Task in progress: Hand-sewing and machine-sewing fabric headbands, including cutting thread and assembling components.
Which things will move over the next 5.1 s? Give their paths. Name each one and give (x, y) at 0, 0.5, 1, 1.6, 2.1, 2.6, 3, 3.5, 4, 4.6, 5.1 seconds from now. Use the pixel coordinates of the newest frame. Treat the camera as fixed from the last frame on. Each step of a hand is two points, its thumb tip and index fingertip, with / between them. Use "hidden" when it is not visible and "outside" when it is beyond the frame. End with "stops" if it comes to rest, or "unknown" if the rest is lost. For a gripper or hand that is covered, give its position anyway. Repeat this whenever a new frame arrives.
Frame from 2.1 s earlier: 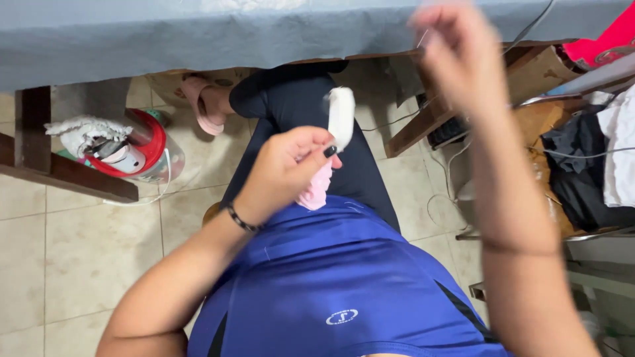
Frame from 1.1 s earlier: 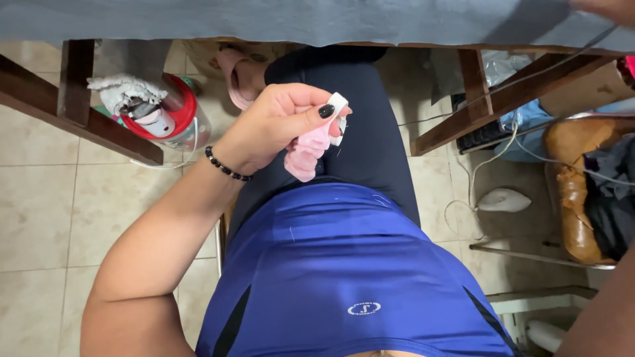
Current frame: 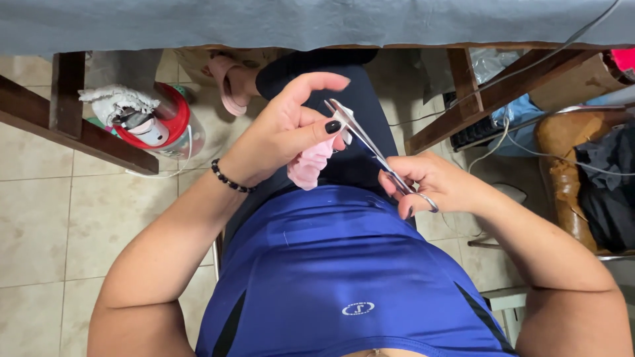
pink fabric scrunchie with white elastic: (311, 163) (309, 166) (318, 170) (310, 175) (324, 182) (338, 150) (357, 124) (368, 142) (333, 159) (335, 171) (332, 176)
metal scissors: (382, 161) (383, 162) (378, 157) (481, 69) (473, 64) (388, 112) (401, 94) (406, 110) (415, 184) (399, 175) (393, 180)
white elastic strip: hidden hidden hidden (417, 121) (456, 94) hidden hidden hidden hidden hidden hidden
left hand: (339, 127)/(346, 102) (344, 137)/(346, 148) (351, 144)/(354, 159) (339, 155)/(357, 121) (346, 151)/(353, 163) (330, 118)/(342, 124) (333, 109)/(341, 110) (351, 124)/(356, 117) (353, 130)/(359, 131) (352, 146)/(351, 118) (352, 150)/(352, 153)
right hand: (398, 219)/(391, 195) (412, 218)/(392, 201) (415, 212)/(392, 203) (416, 111)/(414, 106) (424, 84)/(418, 82) (398, 159)/(362, 135) (360, 132)/(374, 110) (372, 151)/(385, 132) (448, 247)/(422, 216) (425, 235)/(408, 211) (410, 232)/(408, 216)

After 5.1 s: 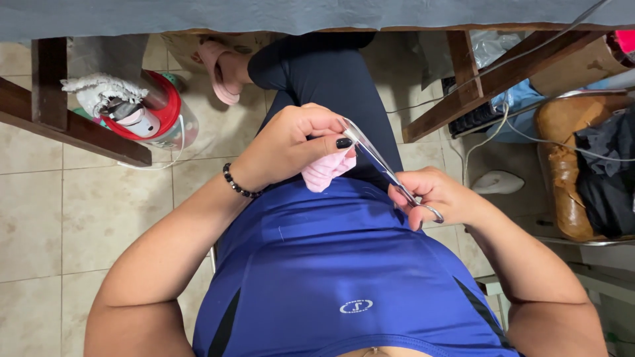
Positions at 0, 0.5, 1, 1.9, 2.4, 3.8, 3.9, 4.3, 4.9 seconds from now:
pink fabric scrunchie with white elastic: (326, 170) (328, 170) (325, 169) (165, 77) outside outside outside outside outside
metal scissors: (390, 173) outside outside outside outside hidden hidden hidden hidden
left hand: (347, 142)/(348, 145) (344, 145)/(354, 154) (339, 135)/(350, 138) (163, 42)/(181, 44) outside outside outside outside outside
right hand: (408, 226)/(406, 209) (550, 21)/(554, 18) unknown

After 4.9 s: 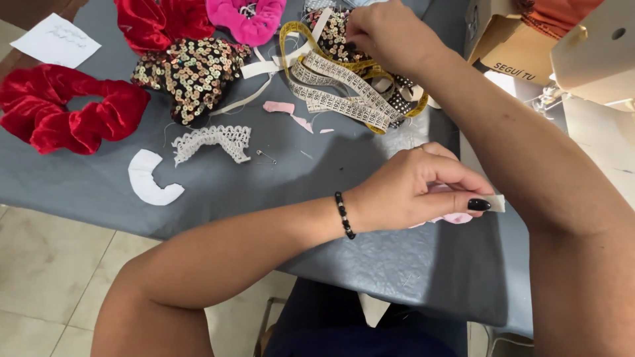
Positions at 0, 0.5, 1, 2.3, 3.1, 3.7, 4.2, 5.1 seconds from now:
pink fabric scrunchie with white elastic: (451, 214) (463, 197) (524, 201) (539, 192) (570, 191) (553, 190) (546, 193) (518, 217)
thin sewing pin: hidden (497, 61) (478, 176) (467, 176) (475, 184) (474, 185) (474, 186) (469, 194)
left hand: (478, 202)/(490, 196) (453, 158)/(462, 148) (467, 164)/(464, 159) (471, 178)/(473, 183) (469, 176)/(482, 174) (482, 181)/(486, 181) (470, 181)/(470, 179) (472, 194)/(473, 198)
right hand: (357, 36)/(357, 40) (500, 82)/(507, 74) (487, 190)/(486, 181) (476, 193)/(473, 197) (480, 196)/(479, 201) (478, 193)/(472, 193) (479, 195)/(479, 194) (479, 195)/(477, 197)

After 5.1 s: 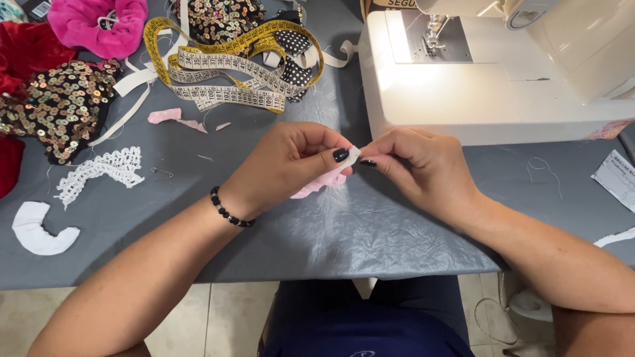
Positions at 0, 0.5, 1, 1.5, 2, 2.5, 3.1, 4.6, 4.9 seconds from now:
pink fabric scrunchie with white elastic: (323, 181) (328, 172) (109, 137) (147, 144) stops
white sewing machine extension table: (422, 95) (422, 95) (422, 95) (422, 95) (422, 95) (408, 102) (362, 146) (215, 85) (215, 85)
left hand: (347, 156)/(355, 158) (342, 145)/(351, 143) (229, 122)/(244, 104) outside outside/(329, 3) (406, 47)/(385, 15) (368, 77)/(349, 46) (399, 130)/(412, 95) (401, 112)/(404, 70)
right hand: (368, 153)/(367, 155) (364, 164)/(368, 133) (491, 102)/(492, 94) (496, 115)/(510, 98) (487, 126)/(492, 118) (499, 116)/(501, 112) (514, 94)/(518, 77) (518, 96)/(522, 91) (516, 101)/(520, 94)

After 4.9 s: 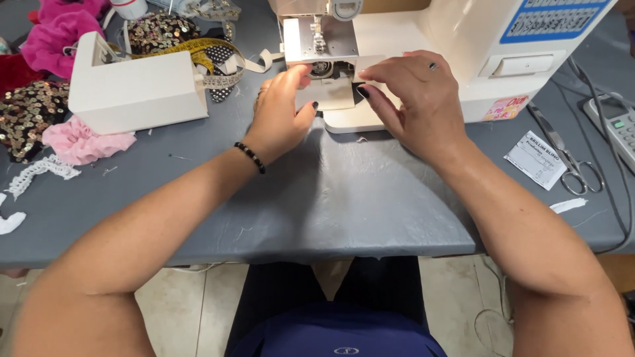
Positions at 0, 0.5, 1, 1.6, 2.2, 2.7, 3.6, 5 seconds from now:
metal bobbin case: (320, 68) (324, 70) (325, 106) (297, 165) stops
small metal bobbin: hidden hidden (319, 67) (319, 67) hidden hidden hidden (323, 140)
left hand: (307, 105)/(308, 69) (323, 83)/(319, 76) (312, 115)/(312, 119) (314, 103)/(297, 107) (300, 72)/(308, 93) (305, 78)/(318, 85) (301, 76)/(313, 94) (323, 152)/(323, 136)
right hand: (366, 82)/(366, 76) (367, 84)/(367, 81) (362, 86)/(362, 83) (352, 98)/(348, 96) (355, 103)/(350, 103) (352, 103)/(349, 103) (353, 103)/(349, 103) (320, 142)/(318, 126)

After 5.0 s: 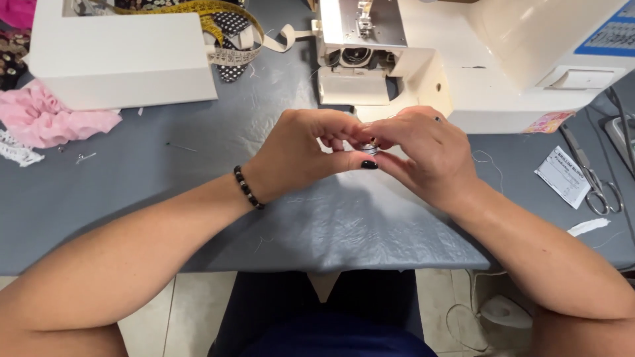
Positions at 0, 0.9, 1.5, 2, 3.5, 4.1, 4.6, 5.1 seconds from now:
metal bobbin case: (325, 170) (325, 170) (325, 170) (325, 170) (325, 170) (354, 138) (379, 110) (373, 121)
small metal bobbin: (369, 147) (355, 122) (361, 130) (364, 138) (351, 108) (344, 99) (351, 112) (362, 126)
left hand: (371, 162)/(371, 142) (357, 136)/(373, 110) (360, 137)/(377, 120) (366, 145)/(376, 128) (352, 118)/(356, 99) (336, 98)/(349, 88) (345, 111)/(357, 97) (356, 132)/(363, 108)
right hand: (362, 148)/(367, 131) (379, 132)/(384, 130) (372, 140)/(376, 124) (380, 130)/(385, 135) (372, 147)/(369, 152) (328, 192)/(308, 169) (382, 129)/(381, 103) (373, 135)/(380, 111)

